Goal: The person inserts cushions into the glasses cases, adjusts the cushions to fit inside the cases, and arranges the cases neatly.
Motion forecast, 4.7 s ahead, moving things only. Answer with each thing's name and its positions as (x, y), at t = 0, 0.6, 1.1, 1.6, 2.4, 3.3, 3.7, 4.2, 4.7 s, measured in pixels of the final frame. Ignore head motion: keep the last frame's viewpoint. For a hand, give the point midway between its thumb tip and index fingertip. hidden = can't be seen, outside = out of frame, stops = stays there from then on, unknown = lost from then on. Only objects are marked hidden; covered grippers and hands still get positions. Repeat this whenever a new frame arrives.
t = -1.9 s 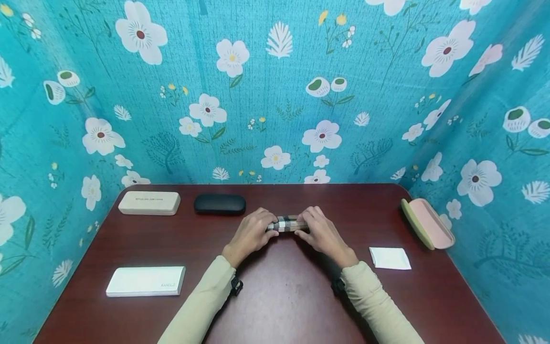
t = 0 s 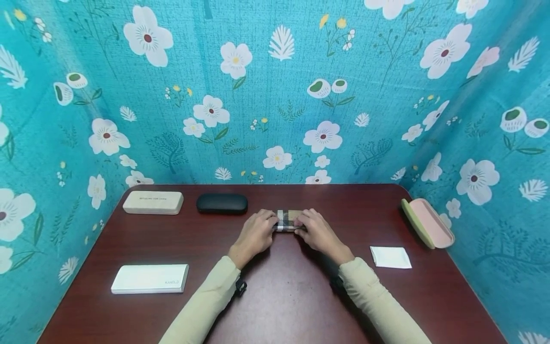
green glasses case with pink lining: (427, 224) (427, 224) (427, 224) (427, 224) (422, 213) (421, 216) (421, 216) (420, 216) (415, 215)
left hand: (279, 224) (299, 225) (318, 230) (330, 234) (324, 239) (320, 244) (319, 245) (329, 242) (333, 245)
right hand: (300, 229) (311, 230) (331, 223) (353, 219) (411, 213) (424, 232) (426, 234) (424, 236) (423, 231)

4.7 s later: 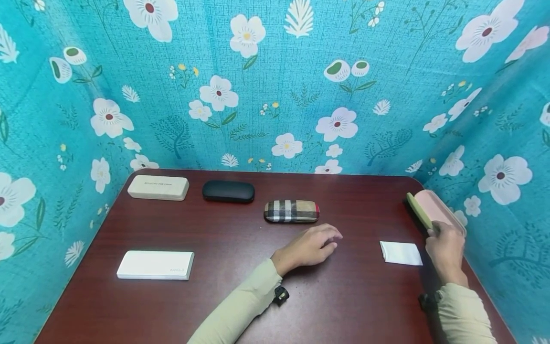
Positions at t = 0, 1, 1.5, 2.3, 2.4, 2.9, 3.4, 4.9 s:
green glasses case with pink lining: (433, 212) (415, 207) (407, 206) (393, 202) (389, 201) (381, 202) (372, 203) (366, 202)
left hand: (344, 241) (367, 246) (378, 249) stops
right hand: (439, 229) (423, 225) (415, 222) (404, 220) (402, 220) (396, 220) (391, 222) (399, 212)

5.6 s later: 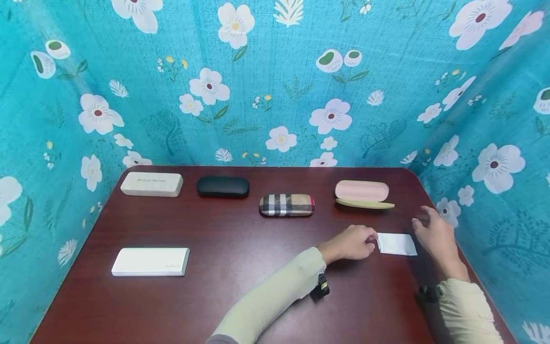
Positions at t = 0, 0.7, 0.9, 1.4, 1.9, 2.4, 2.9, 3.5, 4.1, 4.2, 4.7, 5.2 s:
white folded cloth cushion: (397, 244) (393, 245) (395, 245) (395, 245) (396, 245) (396, 245) (396, 246) (395, 248) (391, 243) (390, 241) (384, 227) (379, 213)
left hand: (381, 243) (379, 248) (383, 249) (386, 247) (388, 251) (387, 252) (384, 251) (382, 251) (378, 243) (376, 241) (370, 228) (365, 210)
right hand: (424, 215) (418, 235) (417, 238) (413, 240) (412, 242) (415, 239) (414, 243) (411, 246) (411, 239) (409, 238) (403, 223) (397, 209)

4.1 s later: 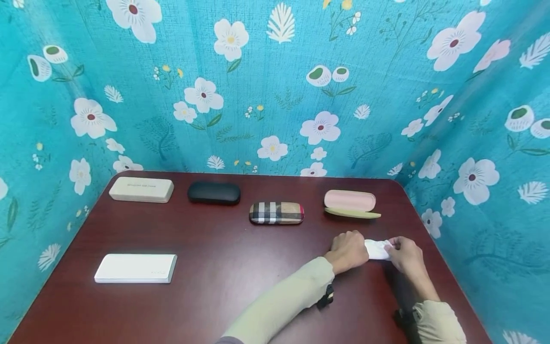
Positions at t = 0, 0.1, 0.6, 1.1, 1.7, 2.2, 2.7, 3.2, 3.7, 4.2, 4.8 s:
white folded cloth cushion: (377, 249) (376, 247) (370, 233) (366, 220) (355, 203) (354, 196) (356, 193) (355, 197) (353, 203) (352, 205) (356, 207)
left hand: (365, 250) (363, 248) (357, 235) (353, 217) (343, 200) (340, 192) (343, 189) (341, 194) (339, 205) (337, 207) (340, 187)
right hand: (396, 247) (395, 245) (388, 230) (383, 217) (374, 199) (372, 188) (374, 185) (372, 190) (369, 200) (368, 205) (376, 188)

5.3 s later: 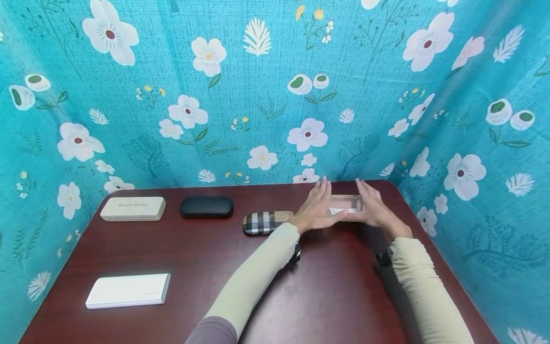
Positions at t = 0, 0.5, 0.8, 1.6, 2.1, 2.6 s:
left hand: (343, 196) (345, 204) (344, 206) (342, 207) (345, 206) (343, 212)
right hand: (355, 197) (351, 204) (351, 206) (356, 211) (358, 209) (363, 212)

